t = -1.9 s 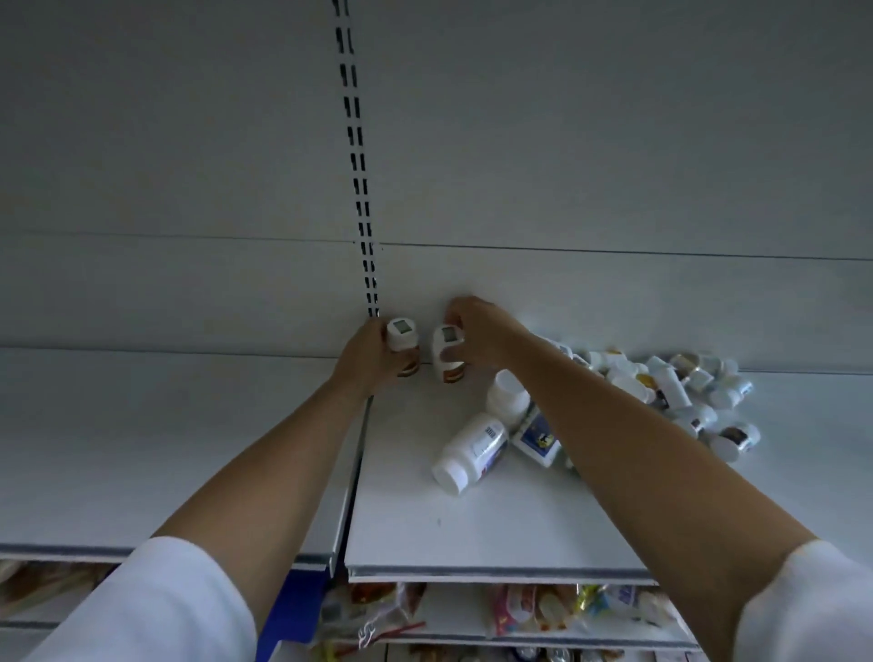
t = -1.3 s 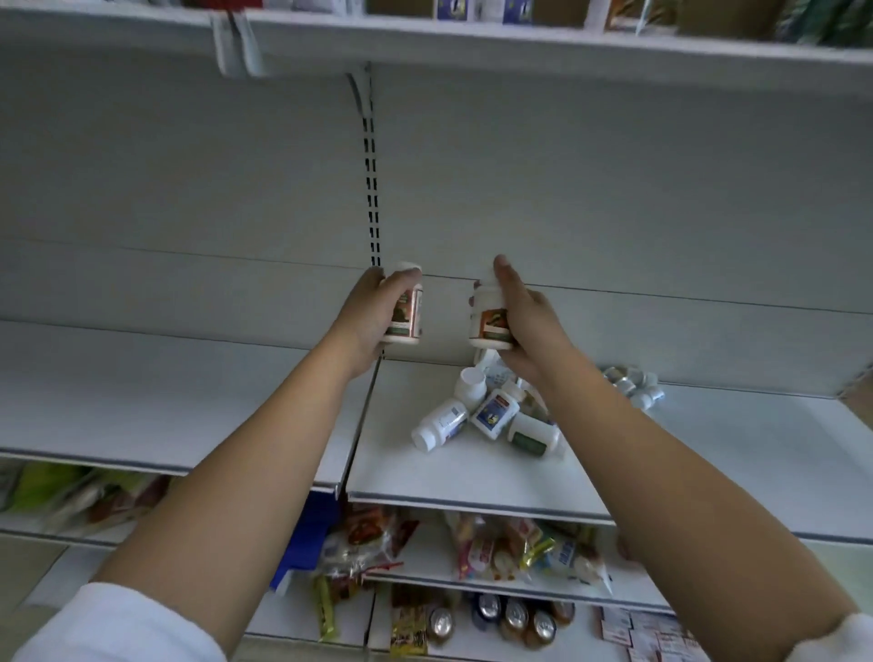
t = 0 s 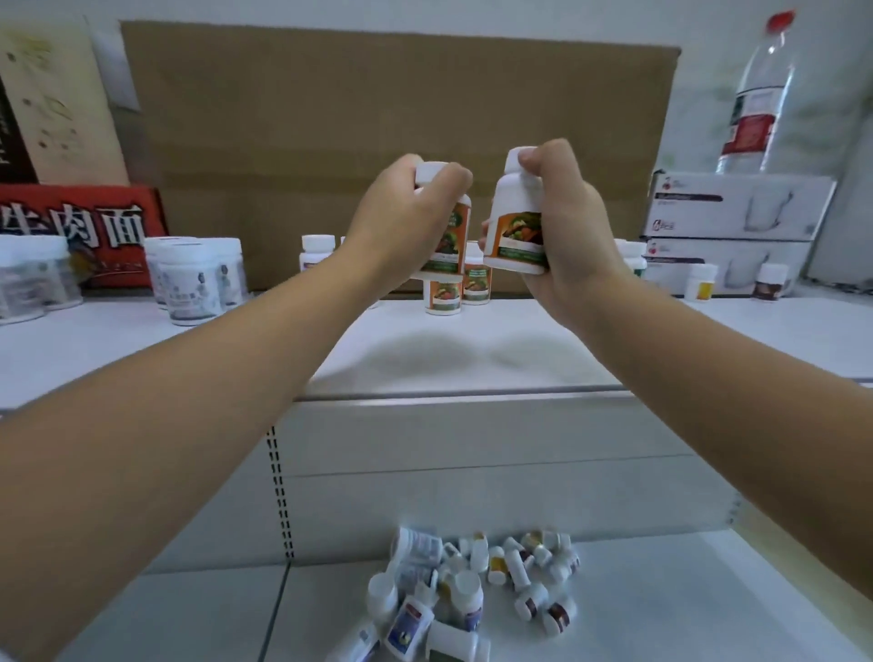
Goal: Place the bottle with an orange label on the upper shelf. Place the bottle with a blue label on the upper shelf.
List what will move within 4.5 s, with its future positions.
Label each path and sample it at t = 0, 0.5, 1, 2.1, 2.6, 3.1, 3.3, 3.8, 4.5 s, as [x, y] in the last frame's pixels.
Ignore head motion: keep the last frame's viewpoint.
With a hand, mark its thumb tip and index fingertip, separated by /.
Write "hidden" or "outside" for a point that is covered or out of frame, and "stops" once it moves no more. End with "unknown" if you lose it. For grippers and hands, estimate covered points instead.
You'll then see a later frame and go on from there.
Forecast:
white bottle with orange label: [443, 225] [440, 241] [445, 293] stops
white bottle with orange label: [518, 214] [502, 255] [492, 284] [484, 281] stops
left hand: [461, 166]/[451, 190] [449, 201]/[433, 211] [480, 268]/[442, 257] [464, 268]/[427, 253] [346, 325]/[358, 331] [394, 608]/[409, 560] outside/[388, 627] [346, 644]/[348, 608] outside/[335, 645]
right hand: [517, 158]/[501, 177] [496, 220]/[495, 227] [483, 277]/[495, 259] [505, 283]/[515, 284] [678, 341]/[648, 331] [782, 602]/[720, 531] outside/[687, 589] [545, 636]/[531, 588] [402, 607]/[434, 585]

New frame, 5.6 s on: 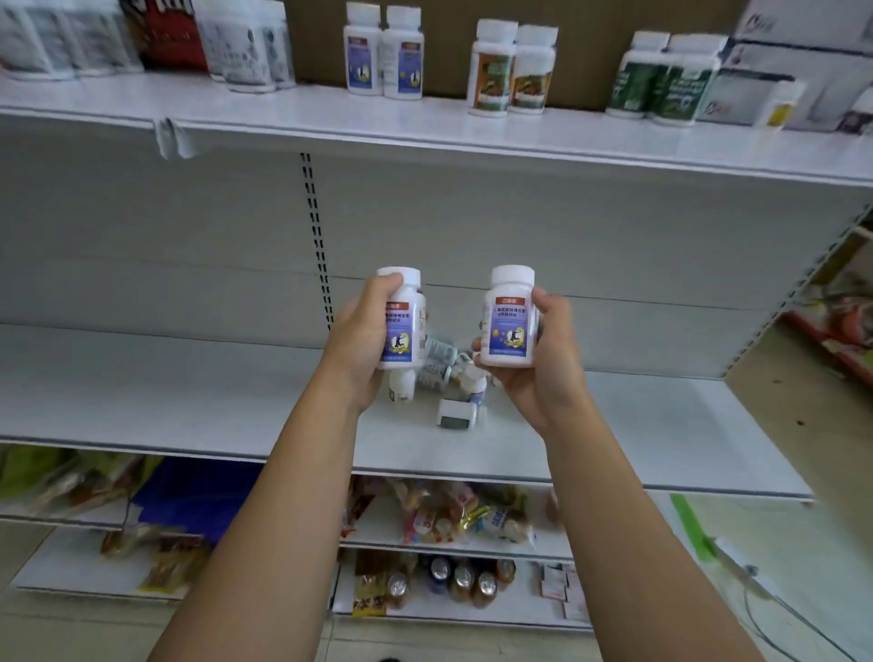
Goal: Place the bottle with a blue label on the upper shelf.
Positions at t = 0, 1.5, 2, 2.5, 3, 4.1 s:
white bottle with blue label: [400, 318] outside [345, 56] [352, 56] [356, 56] hidden
white bottle with blue label: [509, 317] outside [390, 55] [395, 59] [396, 58] hidden
left hand: [400, 281]/[419, 300] outside [350, 25]/[349, 34] [352, 62]/[350, 41] [353, 60]/[349, 57] [274, 318]/[285, 301]
right hand: [524, 293]/[491, 306] outside [377, 44]/[389, 54] [386, 63]/[418, 45] [393, 72]/[416, 62] [472, 355]/[481, 327]

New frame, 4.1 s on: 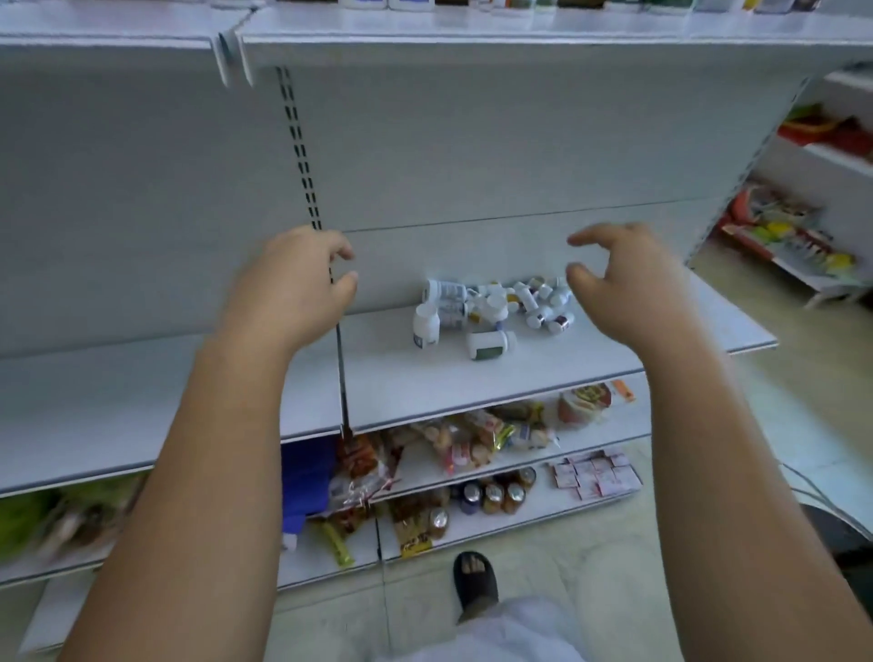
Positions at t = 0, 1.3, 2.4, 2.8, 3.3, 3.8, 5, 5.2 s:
white bottle with blue label: [426, 325] [432, 274] outside outside outside outside stops
white bottle with blue label: [495, 308] [508, 266] outside outside outside outside stops
left hand: [353, 271]/[351, 252] [432, 252]/[436, 263] outside outside outside outside [327, 14]/outside [319, 64]/[313, 40]
right hand: [574, 263]/[567, 237] [509, 238]/[507, 247] outside outside outside outside [551, 34]/[535, 10] [559, 91]/[543, 65]

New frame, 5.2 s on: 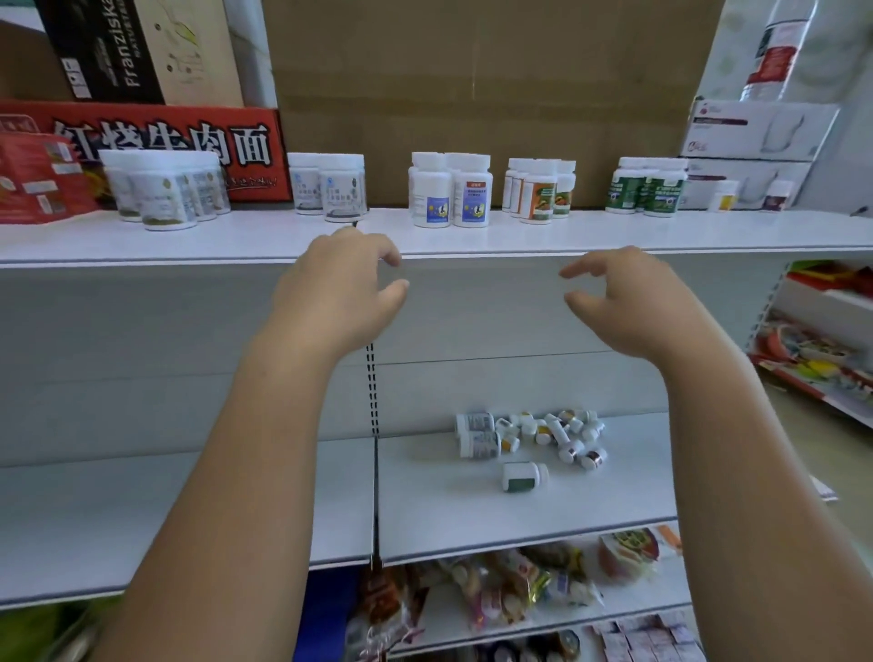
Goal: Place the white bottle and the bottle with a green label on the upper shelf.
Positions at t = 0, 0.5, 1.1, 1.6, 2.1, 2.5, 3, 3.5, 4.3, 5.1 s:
wide white bottle with grey label: [479, 445] [479, 445] [479, 445] [481, 445] [471, 405] [500, 395] [631, 290] [707, 152] [626, 195] [622, 195]
white bottle with green label: [524, 476] [524, 476] [524, 476] [523, 474] [559, 425] [590, 390] [725, 304] [792, 151] [663, 192] [646, 187]
left hand: [403, 275]/[399, 259] [409, 373]/[406, 359] [458, 435]/[450, 425] [481, 438]/[457, 440] [480, 400]/[471, 397] [515, 368]/[519, 377] [654, 263]/[644, 252] [744, 114]/[712, 117] [644, 179]/[628, 177] [638, 180]/[620, 172]
right hand: [569, 289]/[557, 269] [580, 385]/[570, 368] [578, 447]/[570, 438] [526, 480]/[531, 464] [563, 419]/[551, 415] [583, 372]/[571, 375] [729, 282]/[693, 282] [788, 129]/[768, 137] [658, 208]/[662, 201] [640, 192]/[662, 202]

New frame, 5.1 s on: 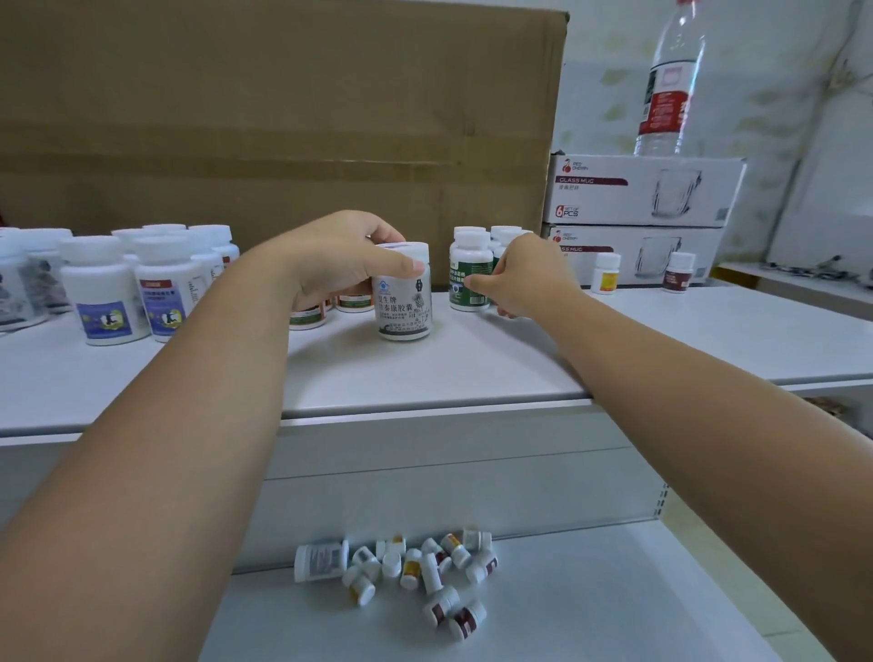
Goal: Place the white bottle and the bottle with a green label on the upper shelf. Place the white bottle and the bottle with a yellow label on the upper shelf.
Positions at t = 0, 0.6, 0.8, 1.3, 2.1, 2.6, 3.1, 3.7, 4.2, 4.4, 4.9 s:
wide white bottle with grey label: [402, 291] [403, 291] [401, 291] [299, 313] outside outside outside outside outside stops
left hand: [422, 270]/[410, 255] [426, 278]/[412, 255] [426, 290]/[413, 259] [335, 301]/[315, 261] outside outside outside outside outside outside outside
right hand: [468, 275]/[495, 291] [488, 282]/[497, 289] [486, 309]/[483, 319] [434, 343]/[426, 344] outside outside outside outside outside outside/[54, 415] outside

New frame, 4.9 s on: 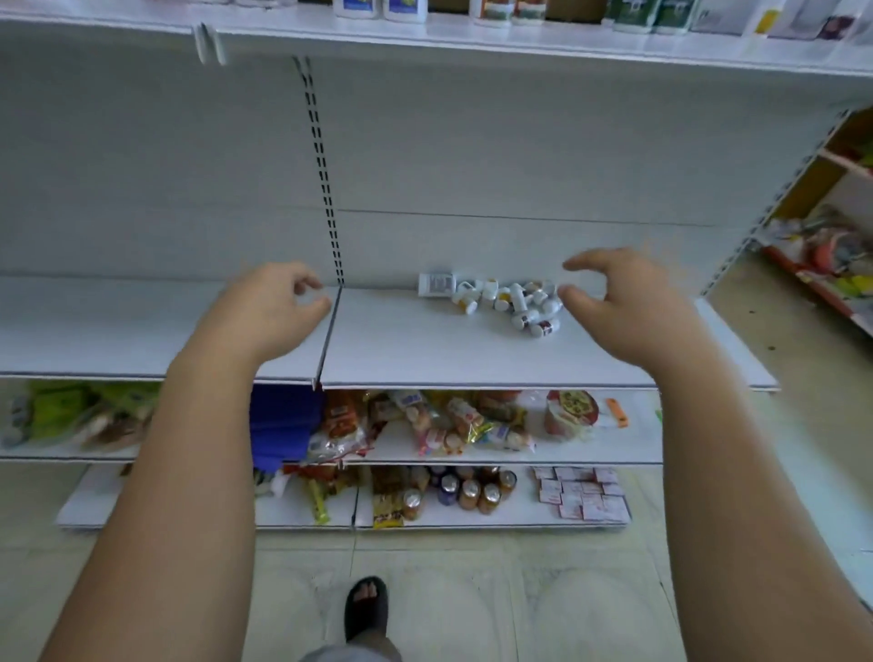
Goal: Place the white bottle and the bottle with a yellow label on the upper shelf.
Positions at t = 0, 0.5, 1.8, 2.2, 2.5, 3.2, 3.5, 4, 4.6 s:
wide white bottle with grey label: [436, 284] [436, 284] [397, 251] [382, 175] [335, 91] outside outside outside outside
small white bottle with yellow label: [467, 304] [467, 304] [481, 261] [475, 167] [448, 94] outside outside outside outside
left hand: [328, 296]/[319, 284] [389, 310]/[380, 295] [394, 227]/[398, 231] [379, 123]/[409, 147] [316, 18]/[358, 61] outside outside outside outside
right hand: [560, 286]/[560, 262] [520, 332]/[521, 317] [484, 251]/[470, 239] [466, 145]/[452, 150] [447, 62]/[411, 65] outside outside outside outside

